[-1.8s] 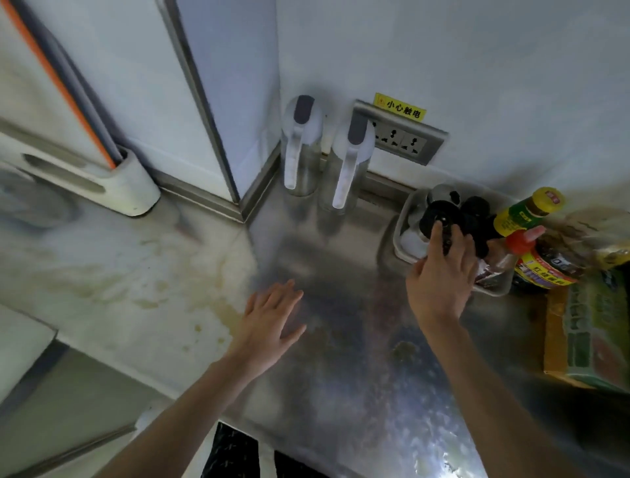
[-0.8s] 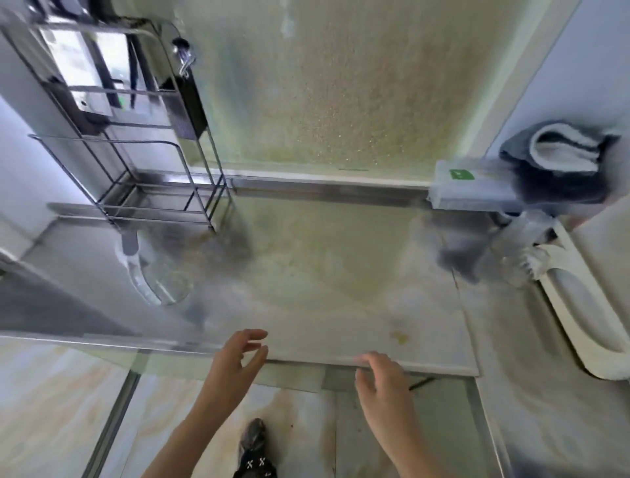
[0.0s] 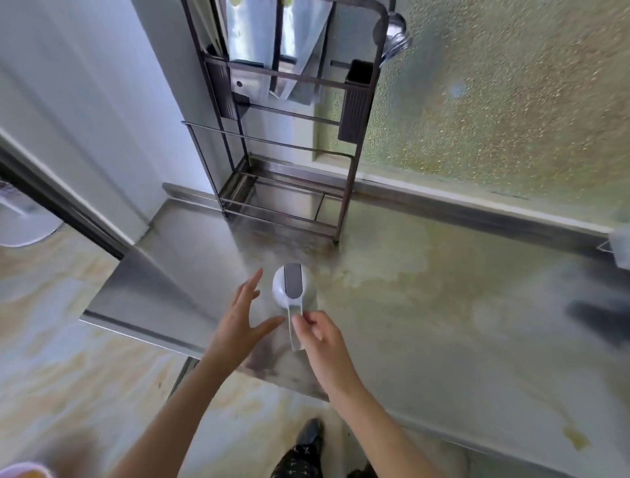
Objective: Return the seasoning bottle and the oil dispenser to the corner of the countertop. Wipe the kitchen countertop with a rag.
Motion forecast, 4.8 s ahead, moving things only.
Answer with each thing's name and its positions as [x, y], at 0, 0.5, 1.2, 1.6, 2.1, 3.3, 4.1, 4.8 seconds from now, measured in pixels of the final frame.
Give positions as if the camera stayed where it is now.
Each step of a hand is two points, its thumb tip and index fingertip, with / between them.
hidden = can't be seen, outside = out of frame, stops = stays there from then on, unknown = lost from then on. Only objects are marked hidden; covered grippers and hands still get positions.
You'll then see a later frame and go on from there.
glass oil dispenser with white lid and handle: [294, 293] [430, 360] outside outside hidden hidden hidden hidden
left hand: [286, 320]/[265, 269] [445, 402]/[444, 337] outside outside outside outside outside unknown
right hand: [289, 315]/[290, 327] [503, 361]/[500, 393] outside outside unknown

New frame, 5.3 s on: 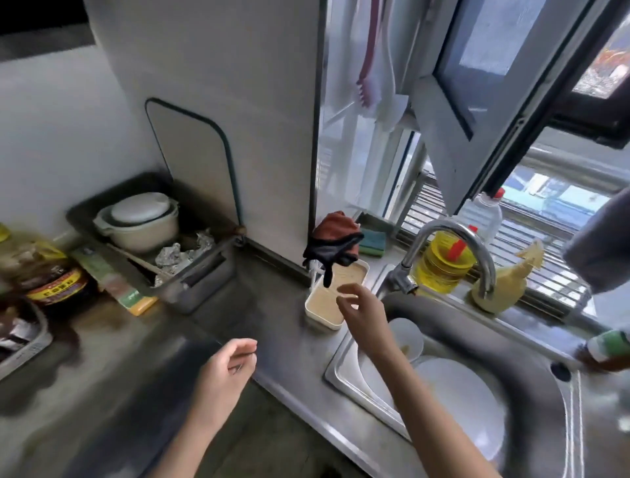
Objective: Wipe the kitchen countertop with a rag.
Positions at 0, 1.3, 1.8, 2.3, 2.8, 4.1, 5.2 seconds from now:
reddish-brown rag with black trim: [334, 241] [360, 280] [450, 390] outside outside outside outside
left hand: [253, 360]/[260, 349] [313, 247]/[325, 248] [413, 338]/[407, 342] [546, 464]/[551, 468] outside outside/[579, 447] outside/[577, 454]
right hand: [338, 299]/[335, 291] [414, 281]/[409, 277] [547, 409]/[539, 402] outside outside outside outside

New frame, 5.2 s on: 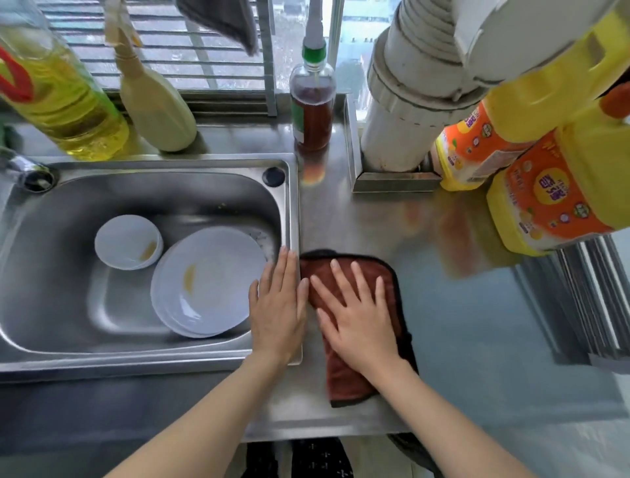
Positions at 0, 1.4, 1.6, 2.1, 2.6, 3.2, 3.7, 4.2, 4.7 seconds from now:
reddish-brown rag with black trim: [356, 323] [508, 386] [499, 385] [534, 390] [498, 340] [459, 309] [441, 309] [418, 346] [330, 387]
left hand: [302, 282]/[293, 257] [369, 336]/[367, 292] [371, 336]/[367, 294] [365, 331]/[365, 293] [367, 333]/[368, 294] [362, 331]/[362, 295] [365, 329]/[361, 296] [351, 343]/[349, 323] [270, 470]/[236, 445]
right hand: [321, 311]/[316, 277] [483, 348]/[503, 318] [483, 338]/[508, 317] [519, 352]/[553, 339] [469, 296]/[484, 270] [424, 279]/[428, 246] [403, 305]/[386, 271] [375, 339]/[361, 303] [284, 405]/[293, 354]

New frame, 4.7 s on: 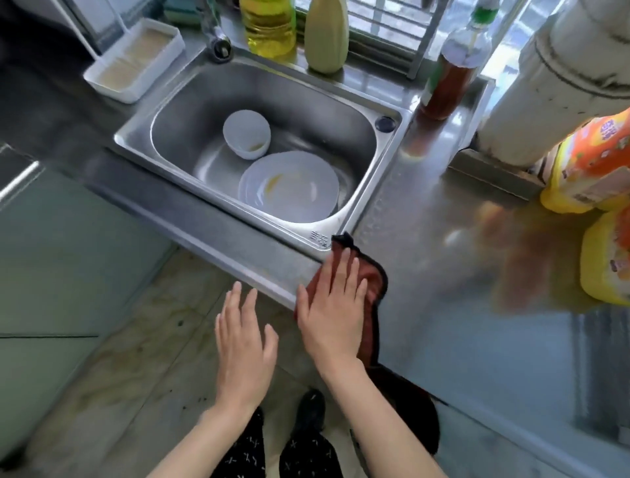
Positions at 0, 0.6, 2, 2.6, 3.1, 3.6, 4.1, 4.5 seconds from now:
reddish-brown rag with black trim: [345, 301] [294, 270] [159, 190] [111, 168] [77, 154] [63, 135] [31, 108] [6, 120]
left hand: [267, 326]/[253, 292] [186, 320]/[188, 289] [52, 170]/[47, 144] [15, 144]/[25, 130] [4, 137]/[17, 127] outside outside outside
right hand: [303, 287]/[328, 261] [251, 263]/[276, 234] [135, 167]/[155, 152] [70, 156]/[93, 138] [35, 145]/[39, 120] [21, 131]/[26, 107] outside outside

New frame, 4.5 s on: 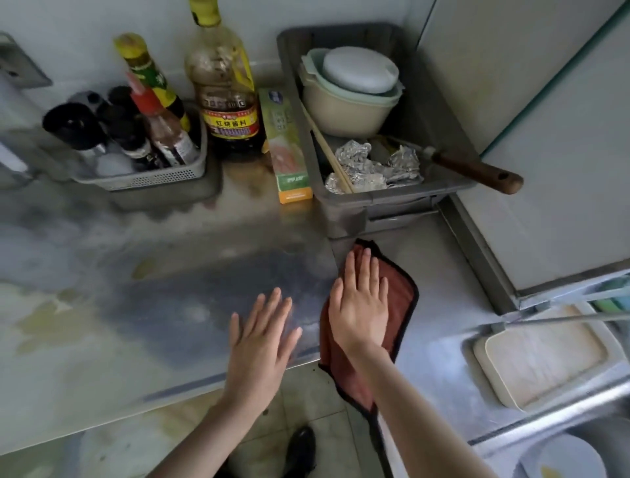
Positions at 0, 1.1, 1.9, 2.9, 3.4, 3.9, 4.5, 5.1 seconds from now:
reddish-brown rag with black trim: [367, 320] [290, 302] [193, 253] [160, 312] [123, 315] [40, 315] [30, 286] [21, 267]
left hand: [298, 324]/[289, 300] [324, 309]/[318, 281] [221, 229]/[209, 211] [204, 303]/[207, 276] [167, 296]/[163, 271] [77, 281]/[67, 259] [65, 263]/[68, 241] [59, 241]/[45, 219]
right hand: [342, 280]/[353, 251] [387, 289]/[396, 264] [342, 286]/[350, 259] [247, 280]/[255, 251] [247, 280]/[255, 250] [216, 273]/[230, 250] [117, 266]/[125, 242] [117, 265]/[126, 241]

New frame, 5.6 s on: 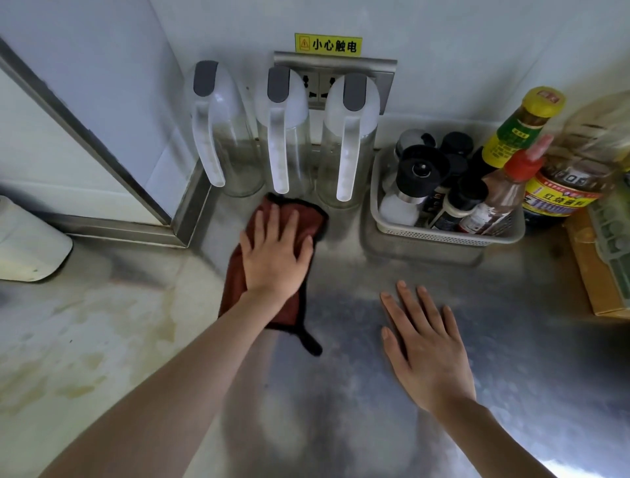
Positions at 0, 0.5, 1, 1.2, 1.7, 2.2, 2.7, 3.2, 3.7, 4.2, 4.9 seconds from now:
reddish-brown rag with black trim: [273, 264] [238, 387] [208, 450] [178, 415] [197, 428] [165, 366] [172, 310] [142, 332] [79, 361] outside outside
left hand: [309, 241]/[295, 217] [285, 382]/[283, 335] [257, 444]/[245, 388] [224, 385]/[213, 341] [242, 426]/[227, 376] [123, 398]/[116, 361] [81, 451]/[49, 453] outside outside outside outside
right hand: [389, 327]/[389, 295] [389, 328]/[390, 293] [318, 359]/[321, 325] [305, 363]/[313, 323] [303, 362]/[313, 323] [245, 366]/[271, 321] [132, 313]/[160, 265] [110, 356]/[118, 309] [35, 385]/[31, 354] outside outside

